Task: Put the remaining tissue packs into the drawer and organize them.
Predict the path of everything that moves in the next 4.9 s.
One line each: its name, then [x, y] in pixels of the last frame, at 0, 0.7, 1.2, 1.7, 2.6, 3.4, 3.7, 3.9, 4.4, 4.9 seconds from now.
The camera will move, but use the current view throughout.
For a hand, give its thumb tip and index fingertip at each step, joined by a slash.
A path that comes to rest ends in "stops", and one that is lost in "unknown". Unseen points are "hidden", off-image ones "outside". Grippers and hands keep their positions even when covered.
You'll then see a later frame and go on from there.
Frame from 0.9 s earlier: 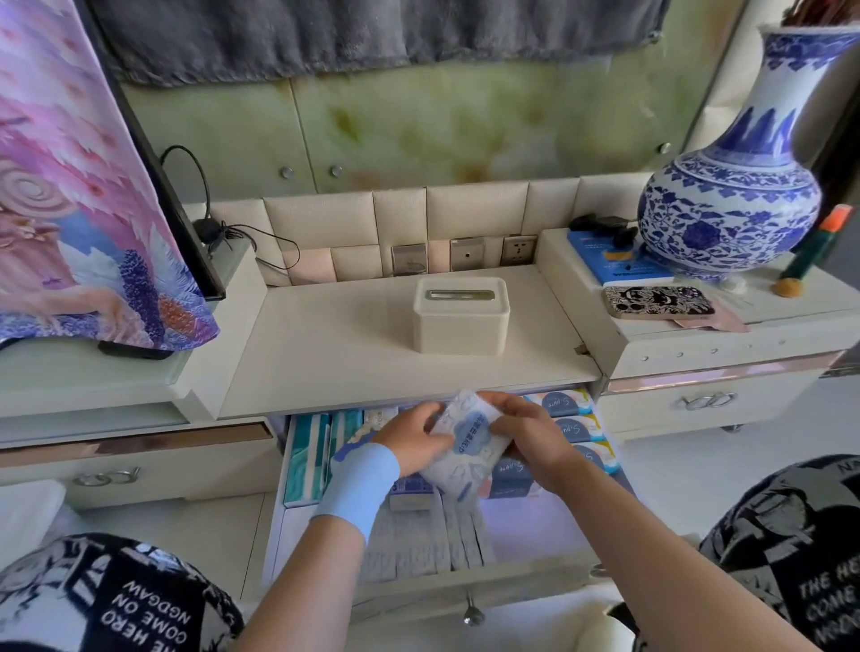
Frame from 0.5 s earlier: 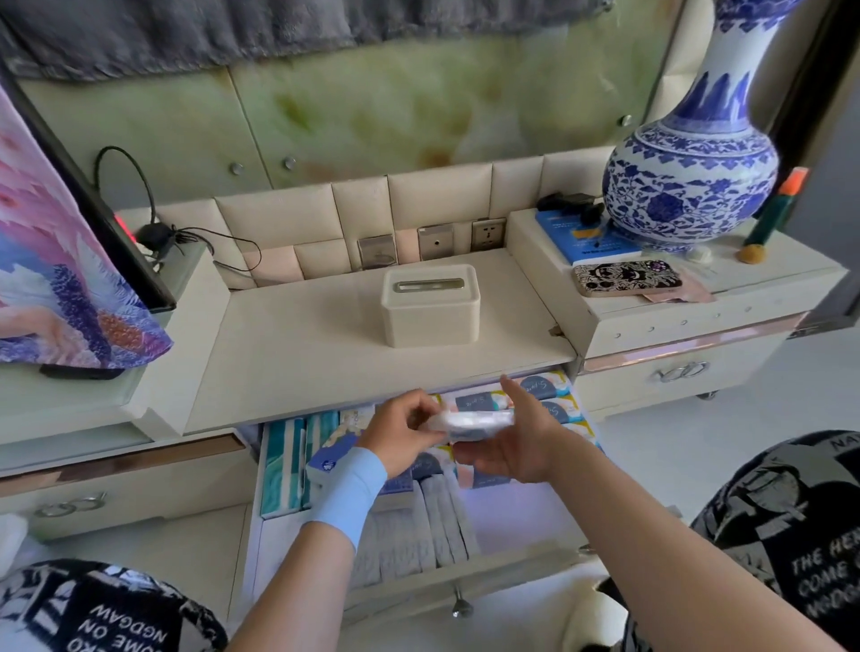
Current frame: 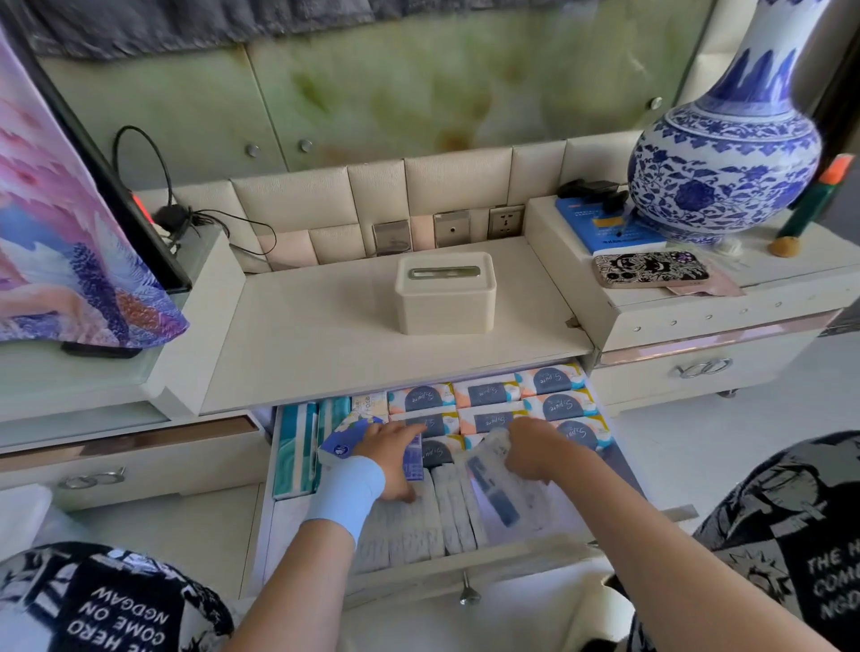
white tissue pack: [500, 487] [485, 512] [482, 501] [486, 507] stops
blue tissue pack: [410, 460] [425, 451] [440, 436] [487, 431] [498, 481] stops
blue tissue pack: [347, 440] [347, 440] [347, 440] [347, 440] [347, 440] [358, 433] [450, 429] [502, 447] [528, 510] [502, 521]
left hand: [416, 495]/[423, 422] [437, 482]/[424, 416] [451, 467]/[440, 397] [488, 467]/[486, 391] [482, 489]/[481, 461] [371, 450]/[348, 408] [459, 456]/[444, 397] [506, 475]/[494, 418] [496, 518]/[506, 460] [481, 513]/[491, 456]
right hand: [513, 454]/[516, 447] [475, 475]/[494, 483] [490, 482]/[486, 495] [503, 413]/[497, 431] [497, 517]/[501, 456] [497, 452]/[486, 445] [486, 401]/[482, 415] [498, 421]/[504, 442] [521, 501]/[529, 485] [507, 512]/[514, 517]

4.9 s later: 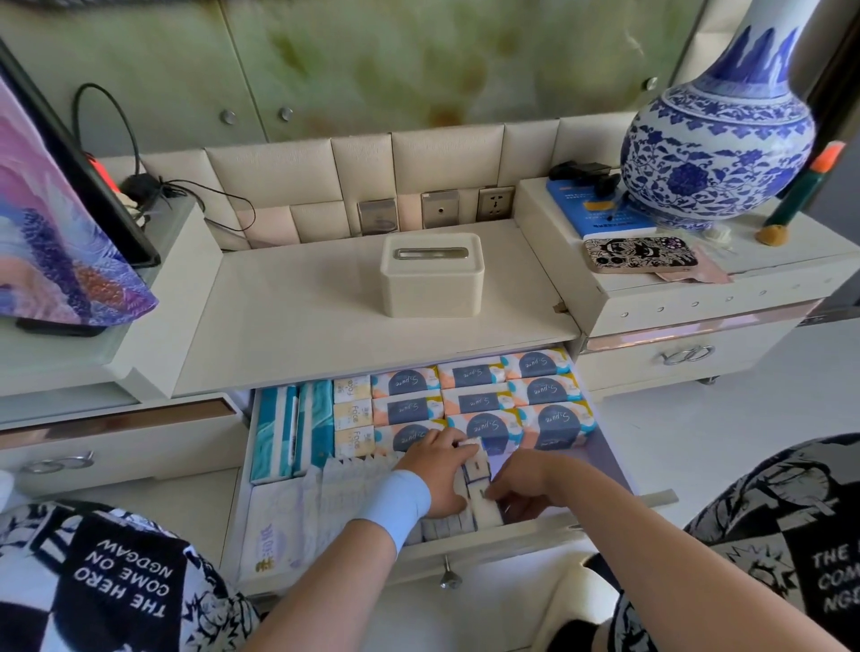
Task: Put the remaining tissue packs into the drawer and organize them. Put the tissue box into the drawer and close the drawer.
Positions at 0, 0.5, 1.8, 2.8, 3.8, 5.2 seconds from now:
cream plastic tissue box: [433, 274] [433, 274] [468, 316] [561, 456] [540, 481] [512, 362]
wide cream drawer: [433, 477] [433, 477] [433, 477] [433, 477] [433, 477] [414, 399]
left hand: [463, 497]/[475, 441] [451, 403]/[457, 380] [434, 324]/[416, 294] [488, 509]/[479, 453] [512, 514]/[500, 459] [373, 401]/[369, 414]
right hand: [490, 497]/[497, 501] [489, 400]/[490, 400] [474, 342]/[469, 304] [598, 479]/[566, 418] [524, 478]/[530, 456] [497, 394]/[493, 394]

